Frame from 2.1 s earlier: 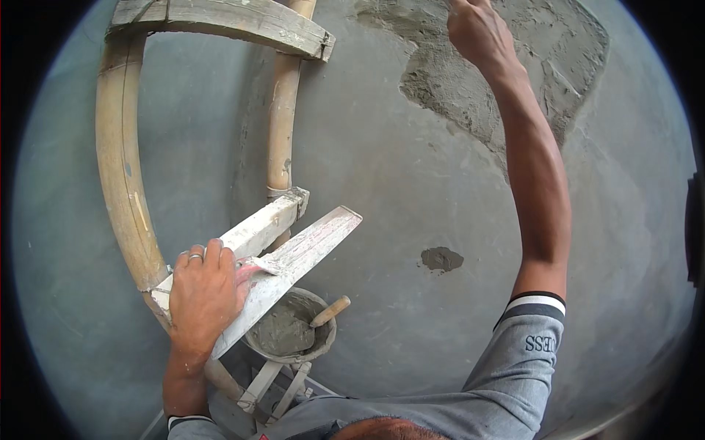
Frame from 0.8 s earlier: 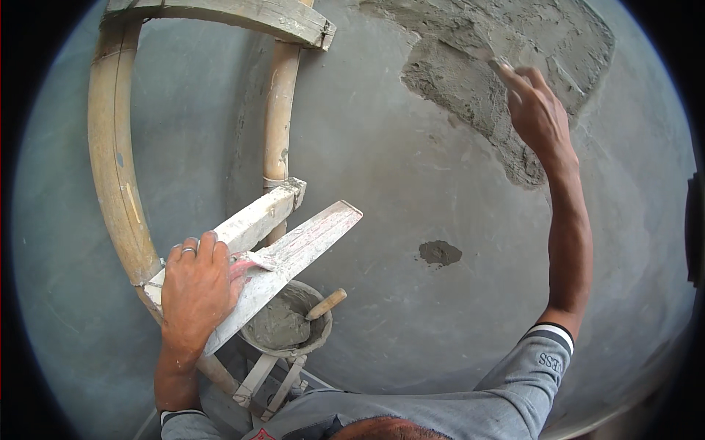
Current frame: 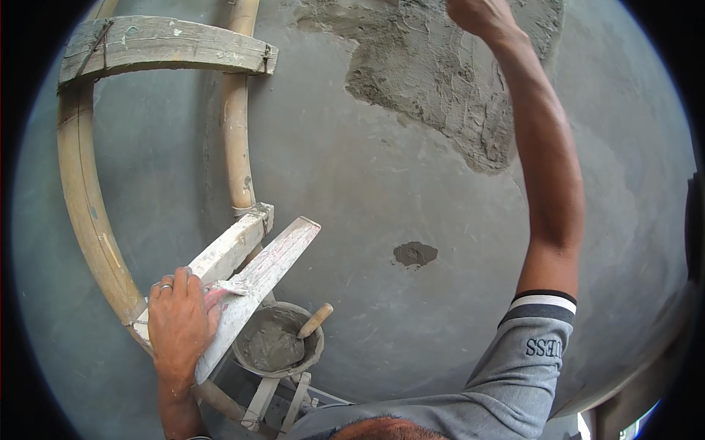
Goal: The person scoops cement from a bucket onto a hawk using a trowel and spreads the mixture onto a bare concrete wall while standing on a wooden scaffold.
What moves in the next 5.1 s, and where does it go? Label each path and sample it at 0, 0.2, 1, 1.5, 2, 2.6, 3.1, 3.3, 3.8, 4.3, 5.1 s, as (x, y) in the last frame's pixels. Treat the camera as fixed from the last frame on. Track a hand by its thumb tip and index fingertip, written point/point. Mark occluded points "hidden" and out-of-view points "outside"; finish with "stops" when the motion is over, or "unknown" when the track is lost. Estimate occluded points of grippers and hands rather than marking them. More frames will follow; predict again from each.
long white plastering float: (251, 289) (247, 289) (250, 289) (250, 288) (235, 275) (195, 271) (190, 274) (197, 275) (217, 268) (210, 260) (242, 353)
metal putty knife with pale handle: (497, 17) (509, 12) (534, 69) (446, 248) (325, 320) (312, 298) (308, 292) (305, 292) (291, 299) (289, 308) (287, 307)
left hand: (214, 303)/(194, 289) (210, 303)/(189, 286) (210, 301)/(191, 290) (212, 301)/(192, 289) (204, 290)/(184, 274) (190, 283)/(174, 284) (185, 288)/(172, 286) (190, 290)/(177, 287) (202, 284)/(182, 290) (195, 288)/(182, 274) (234, 366)/(230, 364)
right hand: (458, 2)/outside (531, 26)/(503, 9) (536, 91)/(537, 72) (448, 285)/(460, 263) (346, 355)/(348, 334) (333, 333)/(324, 315) (323, 322)/(314, 311) (312, 312)/(302, 306) (287, 300)/(276, 294) (283, 311)/(267, 293) (307, 340)/(310, 332)

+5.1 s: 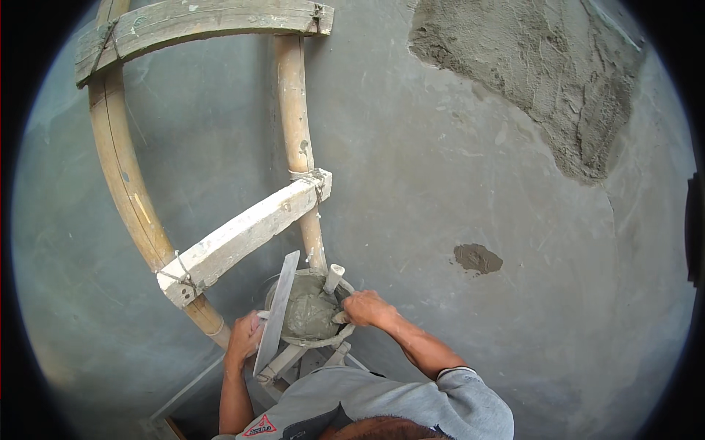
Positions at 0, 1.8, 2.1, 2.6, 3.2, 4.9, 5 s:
long white plastering float: (275, 313) (279, 319) (273, 315) (287, 310) (310, 314) (370, 292) (374, 294)
trowel with wooden handle: (333, 319) (335, 322) (341, 318) (369, 301) (351, 321) (334, 315) (334, 315)
left hand: (263, 325)/(260, 322) (268, 331)/(270, 322) (263, 330)/(266, 322) (285, 332)/(290, 321) (308, 318)/(311, 300) (373, 311)/(380, 301) (376, 313)/(381, 301)
right hand: (346, 317)/(353, 309) (366, 324)/(359, 320) (378, 326)/(363, 315) (402, 335)/(399, 314) (373, 336)/(373, 316) (400, 339)/(413, 316) (409, 340)/(420, 316)

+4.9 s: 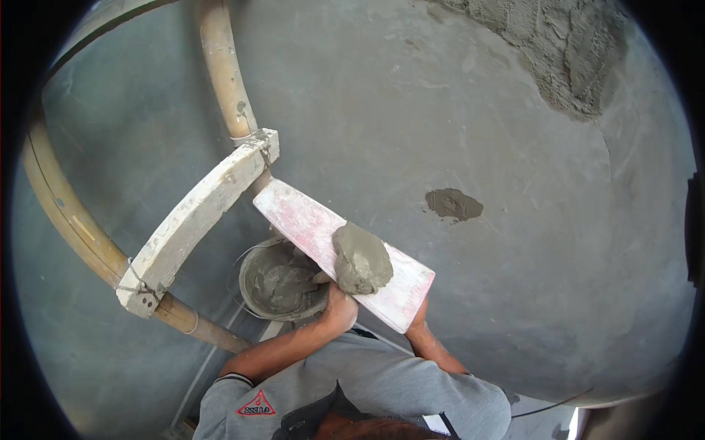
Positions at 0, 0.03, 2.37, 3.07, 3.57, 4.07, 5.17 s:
long white plastering float: (344, 251) (348, 253) hidden hidden outside outside (558, 32)
left hand: (350, 271)/(356, 259) (354, 273)/(357, 259) (240, 199)/(216, 171) unknown

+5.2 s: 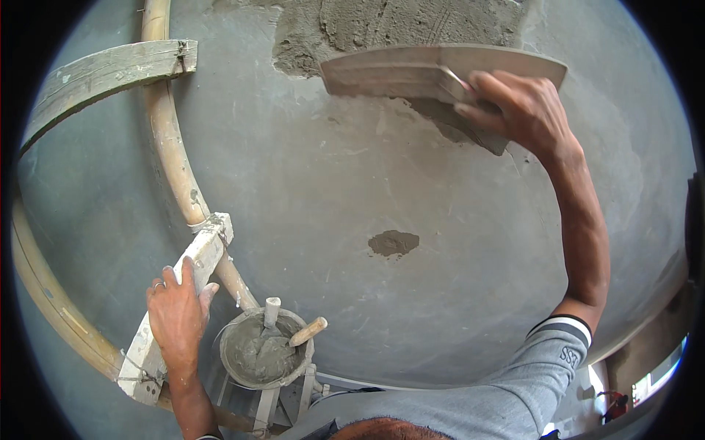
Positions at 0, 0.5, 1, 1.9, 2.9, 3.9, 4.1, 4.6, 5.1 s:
long white plastering float: (445, 75) outside outside outside (397, 4) (423, 74) (441, 68) (440, 88) (478, 127)
right hand: (464, 108)/(481, 89) outside outside outside (404, 28)/(425, 17) (438, 116)/(463, 106) (459, 100)/(481, 91) (442, 128)/(467, 119) (486, 173)/(509, 173)

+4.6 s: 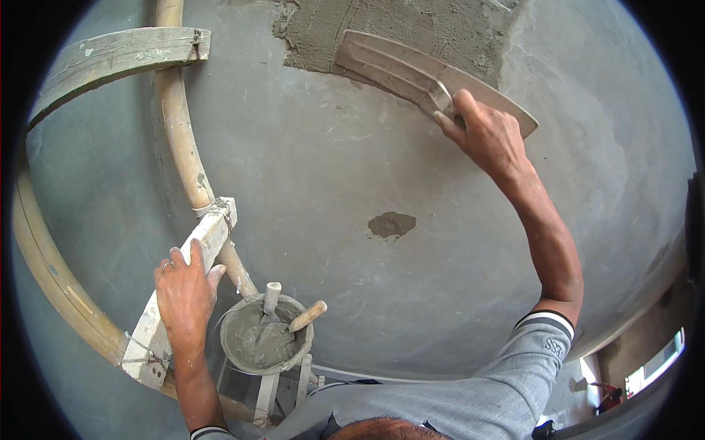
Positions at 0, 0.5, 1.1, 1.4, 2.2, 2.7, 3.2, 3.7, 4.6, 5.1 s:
long white plastering float: (438, 82) (472, 117) (508, 8) (508, 22) (489, 12) outside (519, 34) (336, 40) (310, 124) (482, 168)
right hand: (440, 118)/(462, 110) (479, 159)/(500, 158) outside (504, 7)/(520, 20) (489, 22)/(513, 28) outside (529, 22)/(535, 44) (320, 32)/(354, 38) (304, 129)/(333, 124) (489, 178)/(477, 184)

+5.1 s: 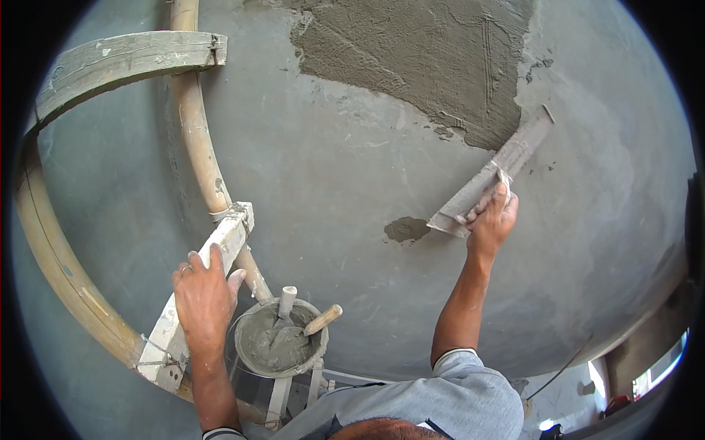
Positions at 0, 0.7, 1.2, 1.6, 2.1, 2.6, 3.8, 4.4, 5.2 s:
long white plastering float: (496, 174) (267, 120) (328, 35) (326, 126) (358, 34) (310, 19) outside (346, 121) outside
right hand: (502, 184)/(491, 189) (265, 114)/(283, 121) (309, 33)/(339, 41) (315, 143)/(341, 133) (348, 43)/(373, 38) (293, 11)/(323, 9) outside (345, 136)/(367, 126) outside

